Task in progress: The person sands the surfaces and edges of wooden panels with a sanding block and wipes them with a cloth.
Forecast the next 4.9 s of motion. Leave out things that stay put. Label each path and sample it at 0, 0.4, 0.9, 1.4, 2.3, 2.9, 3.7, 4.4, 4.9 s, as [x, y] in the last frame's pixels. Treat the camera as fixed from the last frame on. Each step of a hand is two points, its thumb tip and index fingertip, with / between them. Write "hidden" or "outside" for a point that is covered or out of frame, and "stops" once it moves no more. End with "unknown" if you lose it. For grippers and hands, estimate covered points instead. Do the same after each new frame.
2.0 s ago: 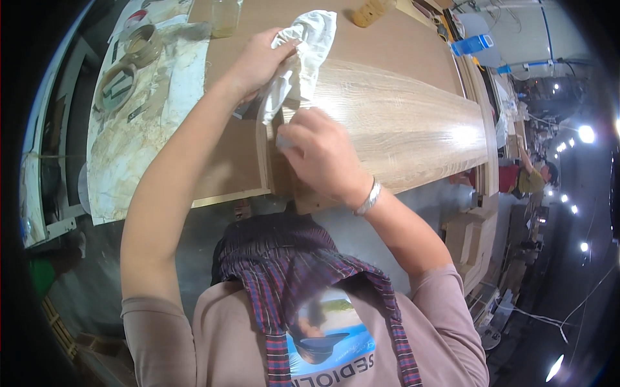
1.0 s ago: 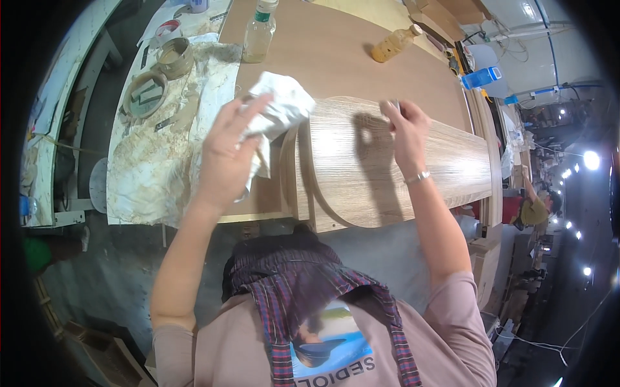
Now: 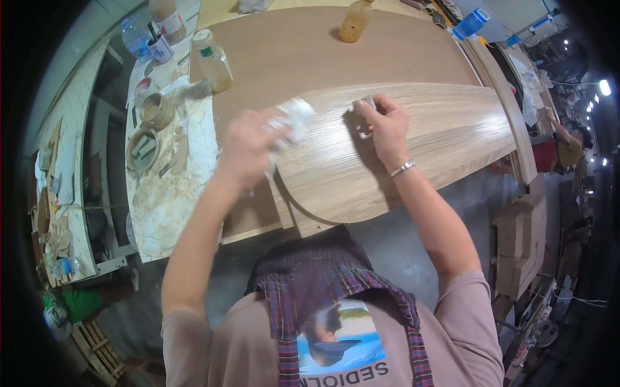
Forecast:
white cloth: [289, 121] [255, 129] [267, 141] [292, 121] [407, 98] [327, 140] [386, 131] [460, 129] [455, 131]
small grey sanding block: [366, 104] [367, 123] [177, 188] hidden hidden hidden hidden hidden hidden
wooden panel with rounded corner: [402, 143] [402, 143] [402, 143] [402, 143] [434, 125] [462, 129] [508, 114] [508, 111] [498, 110]
left hand: [266, 144]/[286, 132] [321, 137]/[339, 110] [182, 187]/[177, 176] [281, 143]/[281, 93] [426, 121]/[423, 94] [339, 163]/[322, 125] [393, 141]/[378, 115] [472, 138]/[471, 127] [466, 138]/[463, 125]
right hand: [358, 104]/[359, 105] [358, 129]/[368, 102] [391, 174]/[394, 157] [461, 177]/[463, 149] [453, 178]/[465, 151] [484, 173]/[487, 161] [524, 85]/[526, 92] [531, 106]/[533, 112] [519, 107]/[519, 112]

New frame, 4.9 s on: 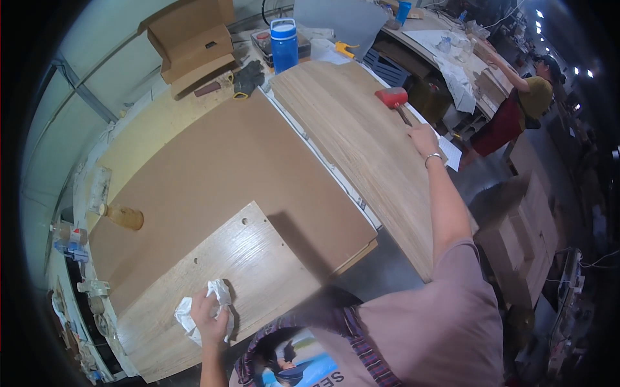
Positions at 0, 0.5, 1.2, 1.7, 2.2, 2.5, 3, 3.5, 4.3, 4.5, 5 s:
white cloth: [204, 311] [204, 310] [214, 292] [211, 287] [235, 271] [207, 310] [212, 306] [200, 318] [187, 336] [187, 338] [307, 226]
flat square grey sanding pad: hidden hidden hidden hidden hidden [131, 322] [121, 321] [161, 364] [164, 357] [158, 361] [165, 356]
wooden panel with rounded corner: [373, 155] [370, 154] [295, 210] stops
wooden panel with rounded corner: [208, 295] [208, 295] [208, 295] [212, 293] [177, 316] [178, 317] [178, 317] [178, 317] [170, 324] [165, 326] [202, 290]
left hand: [227, 309]/[218, 296] [224, 310]/[216, 295] [235, 279]/[225, 268] [231, 283]/[202, 262] [131, 367]/[124, 363] [135, 357]/[131, 353] [129, 328]/[116, 316] [163, 375]/[161, 370] [167, 370]/[166, 363] [163, 374]/[160, 366] [171, 369]/[166, 361]
right hand: [406, 129]/[414, 134] [398, 137]/[408, 143] [293, 199]/[289, 179] [267, 186]/[272, 187] [234, 261]/[228, 240] [205, 312]/[188, 296] [209, 308]/[194, 291] [195, 318]/[180, 302] [198, 356]/[178, 341] [197, 357]/[177, 341] [287, 227]/[312, 205]

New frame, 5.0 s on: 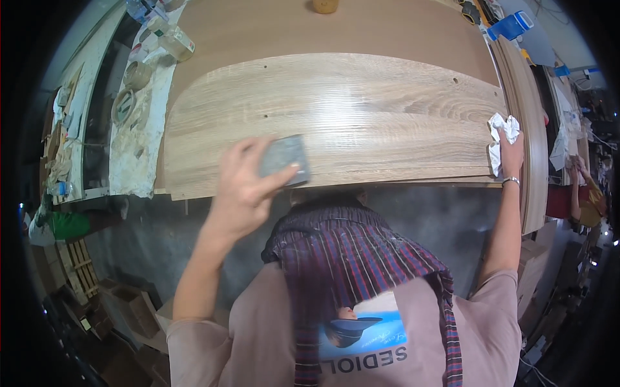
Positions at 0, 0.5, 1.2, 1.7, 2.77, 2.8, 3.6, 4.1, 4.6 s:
white cloth: [502, 138] [497, 140] [513, 166] [475, 237] [504, 180] [503, 181] [483, 216] [488, 198] [482, 184]
flat square grey sanding pad: [284, 161] [349, 154] [326, 154] [494, 165] [394, 160] [410, 156] [468, 153] [483, 155] [481, 150]
wooden panel with rounded corner: [334, 118] [331, 117] [362, 112] stops
left hand: [272, 189]/[294, 168] [331, 173]/[361, 162] [312, 182]/[341, 161] [489, 182]/[506, 177] [397, 191]/[423, 165] [415, 186]/[443, 164] [484, 175]/[501, 169] [492, 176]/[508, 169] [492, 174]/[505, 161]
right hand: [500, 128]/[512, 130] [496, 133]/[512, 135] [519, 158]/[519, 156] [482, 235]/[482, 231] [510, 175]/[518, 173] [508, 175]/[515, 174] [490, 212]/[489, 207] [496, 192]/[495, 190] [490, 178]/[489, 175]

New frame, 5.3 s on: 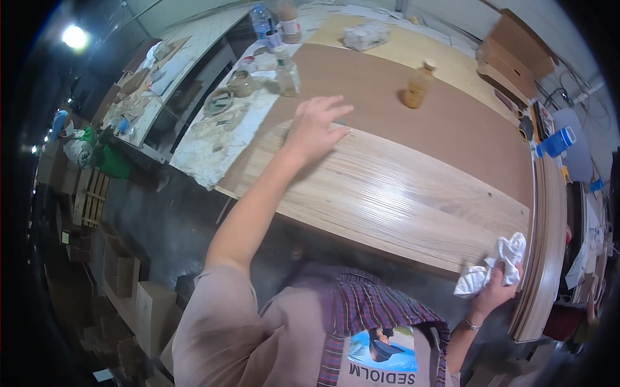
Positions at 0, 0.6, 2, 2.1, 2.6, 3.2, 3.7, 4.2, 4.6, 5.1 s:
white cloth: [496, 263] [340, 150] [333, 136] [332, 133] [342, 137] [328, 139] [493, 173] [565, 252] [570, 268] [562, 295]
small grey sanding block: hidden [220, 140] [235, 186] [237, 194] [252, 206] [308, 231] [305, 225] [457, 275] [508, 288] [524, 286]
flat square grey sanding pad: [418, 164] [325, 90] stops
wooden panel with rounded corner: [387, 193] [382, 195] [389, 199] [388, 198] [366, 197] [371, 196] [386, 192] stops
left hand: [339, 126]/[342, 106] [224, 144]/[224, 135] [234, 192]/[236, 178] [235, 200]/[237, 185] [257, 209]/[250, 198] [313, 231]/[306, 226] [314, 225]/[304, 223] [458, 273]/[456, 270] [506, 289]/[508, 283] [517, 288]/[528, 281]
right hand: [498, 266]/[511, 258] [338, 151]/[352, 130] [328, 133]/[348, 119] [327, 132]/[346, 118] [337, 140]/[351, 122] [329, 139]/[346, 124] [496, 166]/[505, 153] [568, 246]/[573, 240] [574, 266]/[579, 261] [564, 296]/[573, 290]

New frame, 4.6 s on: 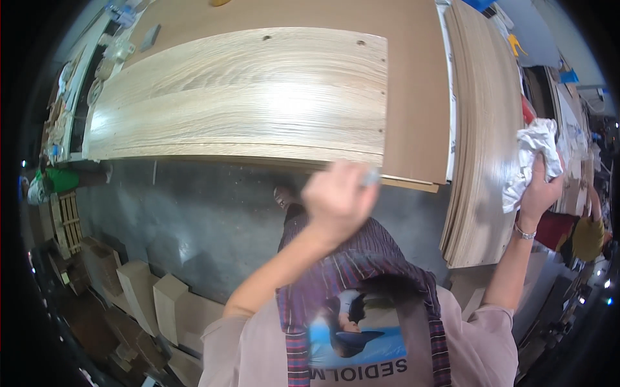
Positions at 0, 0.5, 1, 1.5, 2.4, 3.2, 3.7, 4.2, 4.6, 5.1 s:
white cloth: [533, 157] [524, 203] [490, 215] [392, 173] [365, 168] [368, 171] [366, 171] [371, 177] stops
small grey sanding block: [369, 177] [401, 174] [395, 117] [385, 66] [362, 17] [375, 33] [333, 17] [372, 25] [382, 34] [344, 27]
wooden panel with rounded corner: [242, 97] [242, 97] [242, 97] [242, 97] [227, 97] [235, 99] [240, 97] [234, 98] [227, 95] [237, 104]
left hand: [368, 179]/[364, 168] [387, 178]/[407, 164] [382, 121]/[382, 115] [391, 76]/[396, 67] [370, 24]/[358, 20] [373, 37]/[376, 30] [336, 23]/[333, 18] [376, 30]/[364, 25] [383, 36]/[380, 31] [351, 33]/[344, 27]
right hand: [540, 154]/[548, 147] [527, 206]/[545, 198] [490, 220]/[510, 208] [387, 200]/[402, 166] [357, 185]/[371, 164] [359, 184]/[375, 166] [359, 183]/[373, 165] [367, 185]/[378, 166] [365, 180]/[382, 164] [358, 190]/[377, 173]

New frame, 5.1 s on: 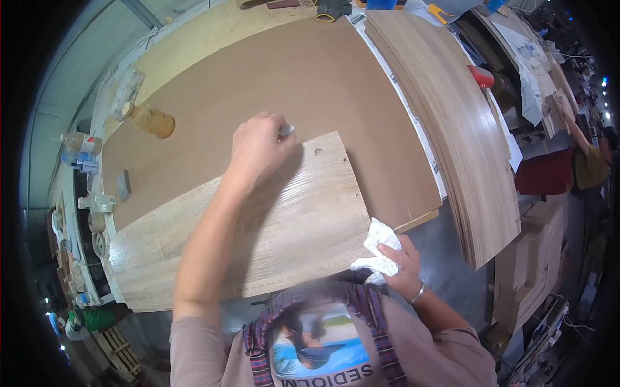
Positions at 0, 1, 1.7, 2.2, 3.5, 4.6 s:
white cloth: [378, 250] [344, 184] [194, 199] [201, 195] [122, 281] [362, 127]
small grey sanding block: [287, 131] [176, 188] [109, 239] [112, 226] [138, 303] [135, 290]
wooden panel with rounded corner: [237, 232] [199, 247] [172, 252] [182, 247] [125, 272] [187, 258]
left hand: [296, 134]/[287, 129] [177, 189]/[172, 194] [112, 237]/[111, 241] [110, 229]/[109, 222] [141, 305]/[133, 298] [135, 293]/[133, 288]
right hand: [371, 263]/[379, 246] [355, 189]/[342, 162] [191, 195]/[188, 178] [200, 191]/[192, 175] [131, 282]/[118, 281] [374, 141]/[372, 123]

